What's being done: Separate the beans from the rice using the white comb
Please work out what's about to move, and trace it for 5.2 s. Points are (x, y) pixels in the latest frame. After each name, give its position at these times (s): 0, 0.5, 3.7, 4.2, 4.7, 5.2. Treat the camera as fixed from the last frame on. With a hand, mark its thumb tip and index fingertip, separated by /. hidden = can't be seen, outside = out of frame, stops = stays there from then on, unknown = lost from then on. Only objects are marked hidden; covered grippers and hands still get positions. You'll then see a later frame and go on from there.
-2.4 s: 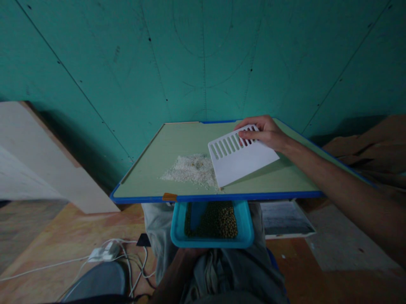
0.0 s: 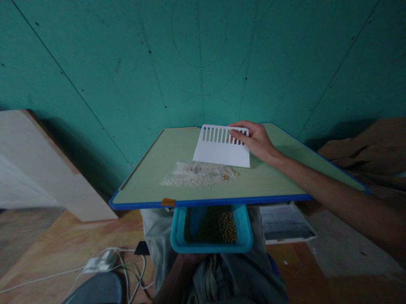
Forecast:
white plastic comb: (223, 146) (223, 146) (250, 150) (250, 150) (253, 138) (263, 142)
loose yellow beans: (225, 177) (225, 177) (237, 182) stops
left hand: (207, 241)/(208, 232) (210, 235)/(210, 226) (203, 231)/(203, 224) unknown
right hand: (228, 132)/(228, 129) (235, 132)/(235, 129) (257, 132)/(256, 131) (256, 132)/(256, 130) (260, 123)/(263, 120) (270, 127)/(270, 126)

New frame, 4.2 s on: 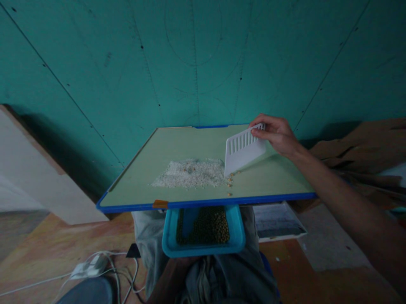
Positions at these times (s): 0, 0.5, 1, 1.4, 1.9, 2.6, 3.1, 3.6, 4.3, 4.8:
white plastic comb: (244, 150) (246, 139) (257, 143) (266, 153) (268, 166) (263, 167) (261, 172) (258, 177) (253, 175) (187, 136)
blue plastic tray of beans: (204, 229) (204, 229) (204, 229) (204, 229) (217, 229) (232, 226) (234, 226) (234, 225) (228, 225) (188, 223)
loose yellow beans: (230, 182) (233, 182) (233, 182) (233, 182) (236, 184) (237, 187) (236, 191) (234, 194) hidden hidden
right hand: (249, 132)/(250, 130) (254, 124)/(257, 121) (263, 127)/(263, 126) (276, 139)/(276, 137) (280, 151)/(279, 148) (278, 155)/(275, 153) (278, 160)/(274, 158) (276, 165)/(272, 161) (273, 164)/(271, 159) (188, 118)/(189, 117)

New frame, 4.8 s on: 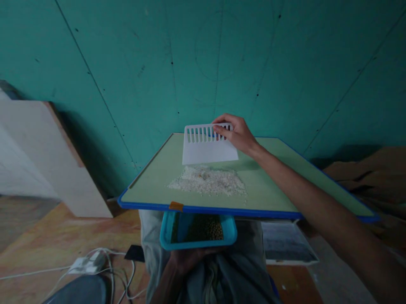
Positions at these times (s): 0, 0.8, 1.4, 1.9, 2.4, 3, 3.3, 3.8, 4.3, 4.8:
white plastic comb: (209, 144) (202, 151) (198, 156) (197, 157) (198, 153) (196, 156) (196, 158) (194, 160) (194, 159) (191, 165)
pile of white rice: (209, 181) (209, 181) (207, 181) (207, 183) (208, 184) (207, 184) (207, 185) (206, 186) (207, 187) (206, 189)
left hand: (181, 223)/(198, 218) (192, 227)/(204, 218) (190, 224)/(204, 215) (186, 221)/(204, 215) (186, 221)/(203, 217) (188, 223)/(203, 217) (187, 222)/(203, 217) (186, 222)/(203, 218) (190, 225)/(202, 217) (189, 225)/(203, 217)
right hand: (212, 128)/(213, 127) (205, 136)/(204, 136) (201, 140)/(201, 141) (200, 141)/(201, 141) (203, 137)/(202, 138) (200, 141)/(201, 141) (199, 141)/(199, 142) (198, 143)/(197, 143) (199, 142)/(199, 142) (196, 146)/(196, 147)

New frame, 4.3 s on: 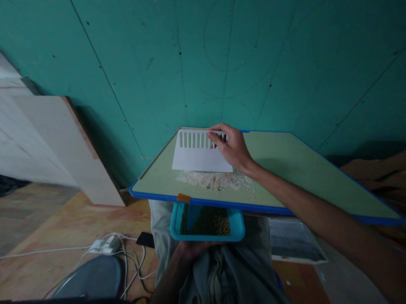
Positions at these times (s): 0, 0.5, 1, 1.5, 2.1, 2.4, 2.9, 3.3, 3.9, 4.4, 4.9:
white plastic comb: (202, 151) (199, 157) (199, 156) (197, 159) (199, 161) (210, 162) (206, 164) (202, 167) (200, 169) (198, 171) (197, 172)
pile of white rice: (214, 180) (214, 182) (214, 182) (214, 184) (213, 186) (206, 186) (207, 186) (207, 189) hidden hidden hidden
right hand: (207, 134)/(207, 134) (204, 138)/(204, 139) (205, 139)/(204, 139) (202, 141)/(202, 142) (205, 142)/(204, 142) (217, 144)/(215, 142) (213, 147)/(211, 147) (211, 150)/(208, 149) (208, 153)/(206, 151) (206, 155)/(203, 153) (204, 156)/(202, 154)

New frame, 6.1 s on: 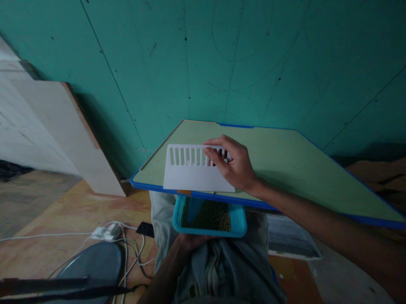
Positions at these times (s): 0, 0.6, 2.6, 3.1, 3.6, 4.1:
white plastic comb: (199, 168) (197, 169) (202, 162) (200, 169) (204, 161) (218, 138)
right hand: (206, 150)/(204, 149) (206, 151)/(203, 150) (212, 145)/(210, 143) (208, 151)/(208, 150) (212, 144)/(211, 142) (230, 122)/(229, 122)

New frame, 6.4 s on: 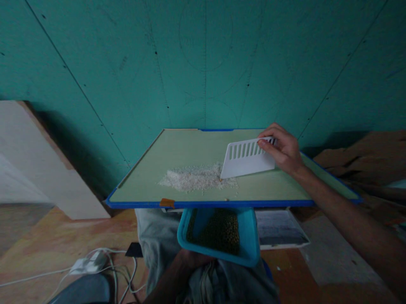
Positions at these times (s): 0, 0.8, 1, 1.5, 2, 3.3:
white plastic comb: (249, 158) (249, 165) (250, 166) (255, 176) (248, 180) (192, 151)
blue plastic tray of beans: (219, 234) (213, 230) (212, 230) (214, 230) (218, 231) (201, 224)
left hand: (206, 226)/(220, 227) (204, 222)/(219, 216) (202, 221)/(220, 217) (203, 222)/(218, 221) (206, 221)/(225, 218) (188, 215)/(205, 206)
right hand: (259, 142)/(258, 142) (260, 146)/(260, 146) (260, 147)/(260, 147) (269, 159)/(267, 158) (264, 165)/(262, 163) (199, 133)/(201, 134)

